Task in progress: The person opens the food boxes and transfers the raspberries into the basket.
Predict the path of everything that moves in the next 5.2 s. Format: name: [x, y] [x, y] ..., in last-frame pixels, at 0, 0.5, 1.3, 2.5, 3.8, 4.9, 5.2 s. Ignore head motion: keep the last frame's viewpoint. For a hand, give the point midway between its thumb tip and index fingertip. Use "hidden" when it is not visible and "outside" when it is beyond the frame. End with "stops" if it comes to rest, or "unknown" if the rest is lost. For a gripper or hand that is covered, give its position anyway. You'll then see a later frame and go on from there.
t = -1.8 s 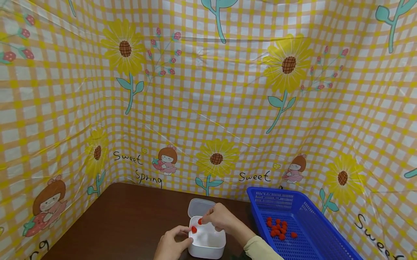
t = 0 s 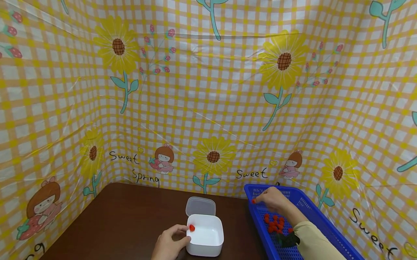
red raspberry: [253, 202] [263, 207] hidden hidden hidden hidden hidden
right hand: [269, 200] [278, 205] [283, 209] [244, 203] [215, 237] unknown

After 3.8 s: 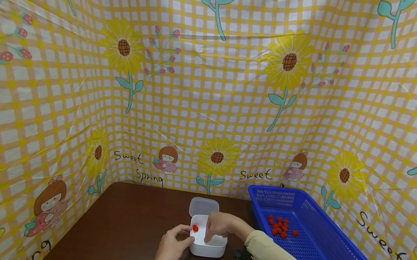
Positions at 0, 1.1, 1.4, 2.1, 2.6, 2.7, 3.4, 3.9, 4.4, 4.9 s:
red raspberry: hidden hidden hidden hidden hidden [193, 234] [204, 220] [224, 206] [250, 203] [272, 212]

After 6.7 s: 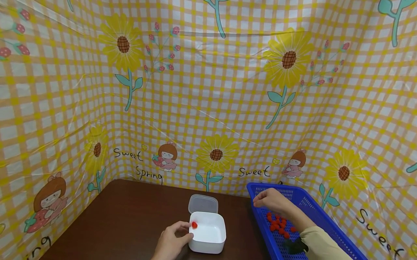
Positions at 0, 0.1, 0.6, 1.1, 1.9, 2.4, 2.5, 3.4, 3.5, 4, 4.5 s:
red raspberry: [194, 225] [194, 225] [194, 225] [194, 225] [194, 225] [194, 225] [193, 225] [196, 234] stops
right hand: [264, 202] [258, 201] [236, 201] [218, 209] [209, 219] [206, 223] [206, 223] [207, 227] [206, 227] [205, 230] [205, 232]

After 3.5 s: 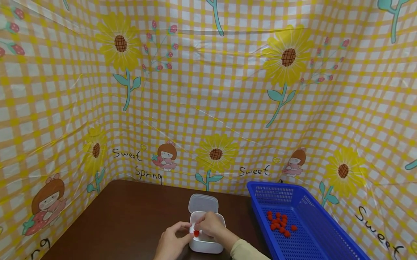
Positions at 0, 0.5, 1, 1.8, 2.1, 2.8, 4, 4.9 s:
red raspberry: [196, 233] [194, 234] [195, 233] [193, 232] [193, 231] [208, 213] [256, 202] [276, 218]
right hand: [207, 226] [206, 229] [205, 232] [207, 232] [208, 231] [219, 212] [267, 199] [288, 216]

